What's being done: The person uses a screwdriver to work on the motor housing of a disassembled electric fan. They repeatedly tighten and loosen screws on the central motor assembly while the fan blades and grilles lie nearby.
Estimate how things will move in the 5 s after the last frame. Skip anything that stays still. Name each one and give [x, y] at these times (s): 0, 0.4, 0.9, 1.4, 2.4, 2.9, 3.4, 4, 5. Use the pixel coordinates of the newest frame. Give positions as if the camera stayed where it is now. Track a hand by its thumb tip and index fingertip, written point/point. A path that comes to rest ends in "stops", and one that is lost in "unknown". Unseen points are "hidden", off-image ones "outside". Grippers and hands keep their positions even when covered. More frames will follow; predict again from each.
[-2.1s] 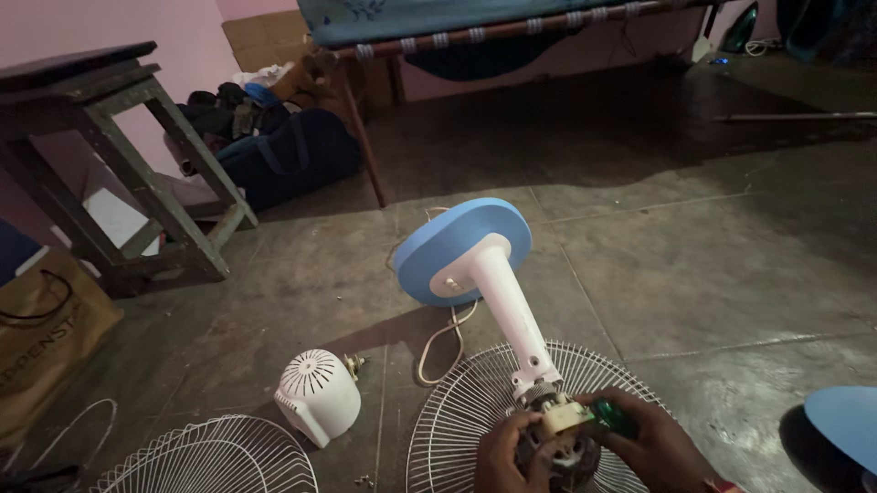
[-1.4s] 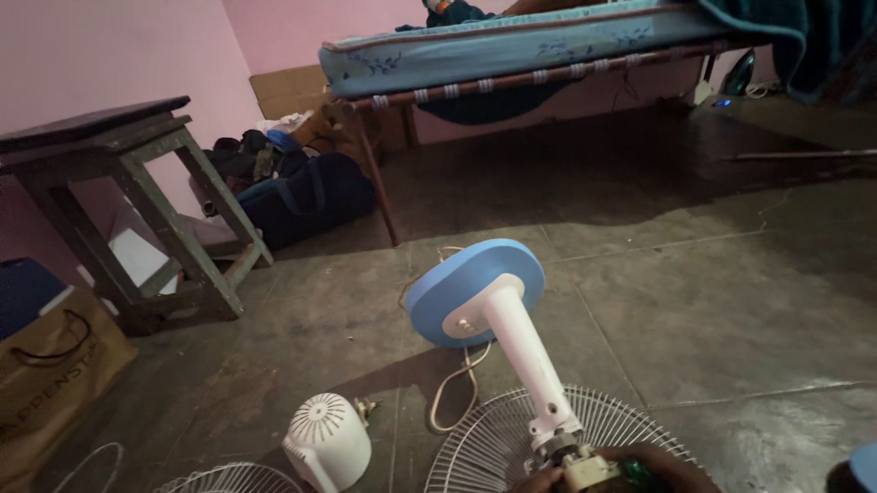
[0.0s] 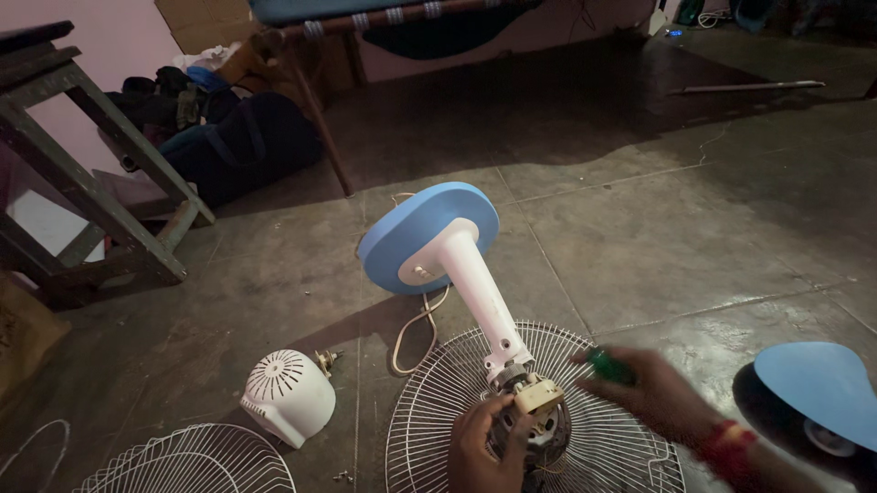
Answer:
green-handled screwdriver: [607, 366] [590, 376] [591, 382] [588, 383] [588, 373] [590, 381] [593, 371] [577, 398] [576, 406]
left hand: [525, 422]/[507, 398] [519, 416]/[501, 393] [520, 422]/[505, 399] [525, 418]/[506, 396] [337, 453]/[332, 456] [337, 452]/[331, 452] [437, 390]/[437, 380] [528, 426]/[528, 410] [526, 423]/[506, 397]
right hand: [584, 381]/[572, 360] [560, 385]/[555, 379] [565, 396]/[554, 385] [564, 397]/[553, 379] [564, 384]/[558, 368] [567, 392]/[558, 375] [559, 389]/[563, 385] [553, 427]/[552, 427] [562, 433]/[575, 441]

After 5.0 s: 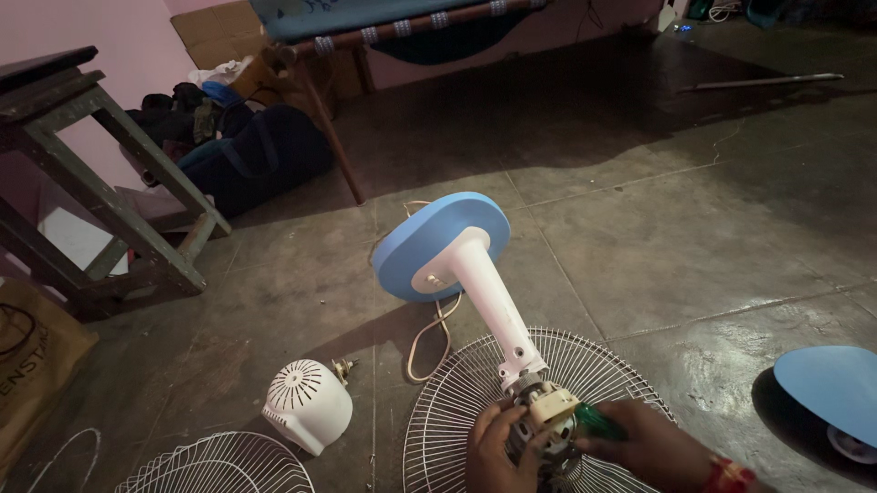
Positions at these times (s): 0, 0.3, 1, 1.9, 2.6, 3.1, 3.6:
right hand: [581, 448]/[594, 456] [577, 454]/[588, 455] [570, 447]/[578, 454] [565, 443]/[576, 451] [560, 442]/[565, 442] [562, 445]/[578, 452] [569, 434]/[578, 447]

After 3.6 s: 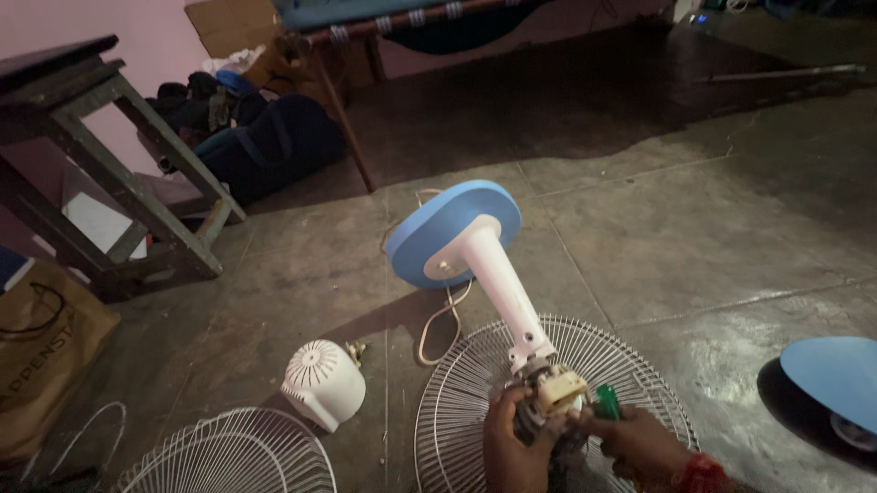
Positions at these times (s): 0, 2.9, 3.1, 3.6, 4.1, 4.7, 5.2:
green-handled screwdriver: [607, 404] hidden [635, 327] [643, 353] [624, 372] [613, 371] [602, 375]
left hand: [562, 422]/[533, 397] [541, 365]/[522, 348] [548, 384]/[527, 365] [557, 412]/[535, 390] [556, 411]/[531, 389] stops

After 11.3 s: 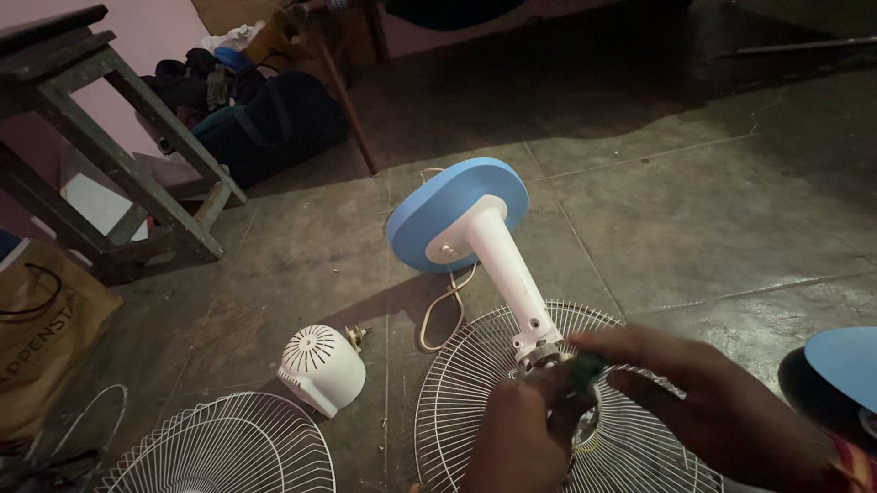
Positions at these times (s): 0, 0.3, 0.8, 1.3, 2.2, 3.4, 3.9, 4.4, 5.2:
green-handled screwdriver: [584, 373] [592, 362] [581, 366] [599, 362] [591, 379] [606, 367] [586, 363] [596, 370] hidden
left hand: [582, 408]/[592, 371] [598, 397]/[583, 354] [595, 384]/[586, 360] [619, 393]/[590, 356] [602, 402]/[594, 374] [602, 383]/[584, 373] [570, 396]/[581, 367] [598, 397]/[585, 380] [582, 392]/[583, 382]
right hand: [609, 394]/[577, 338] [600, 386]/[588, 346] [601, 392]/[569, 334] [606, 392]/[589, 347] [596, 415]/[571, 361] [601, 388]/[588, 339] [605, 386]/[579, 334] [578, 392]/[589, 348] [609, 302]/[605, 353]

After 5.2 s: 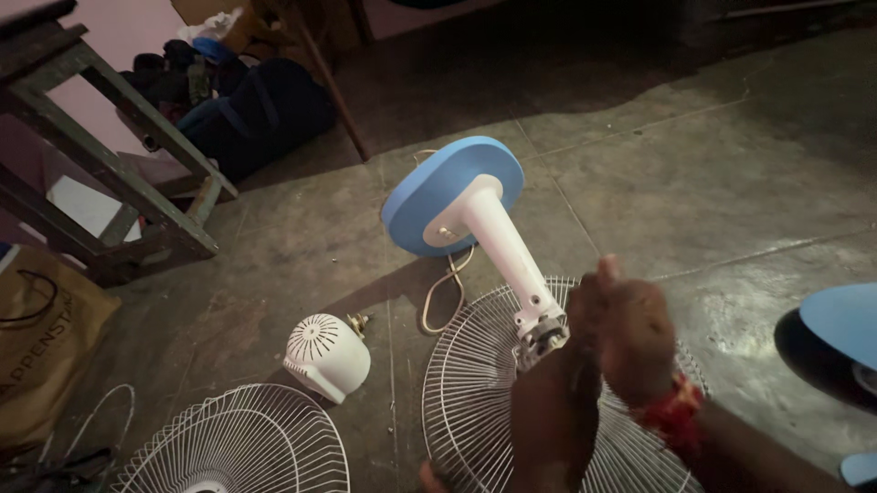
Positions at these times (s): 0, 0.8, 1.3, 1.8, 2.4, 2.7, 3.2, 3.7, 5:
green-handled screwdriver: hidden [611, 352] [608, 356] [594, 358] [581, 356] [574, 371] [587, 337] hidden [573, 351]
left hand: [593, 368]/[594, 357] [597, 394]/[600, 364] [601, 392]/[593, 362] [608, 388]/[583, 358] [579, 376]/[570, 376] [592, 365]/[582, 355] [594, 353]/[590, 350] [586, 366]/[582, 356] [586, 359]/[579, 352]
right hand: [617, 275]/[615, 327] [646, 249]/[656, 304] [625, 256]/[635, 309] [605, 269]/[599, 314] [549, 315]/[558, 354] [595, 273]/[608, 326] [585, 262]/[572, 309] [621, 292]/[599, 340] [571, 347]/[540, 338]

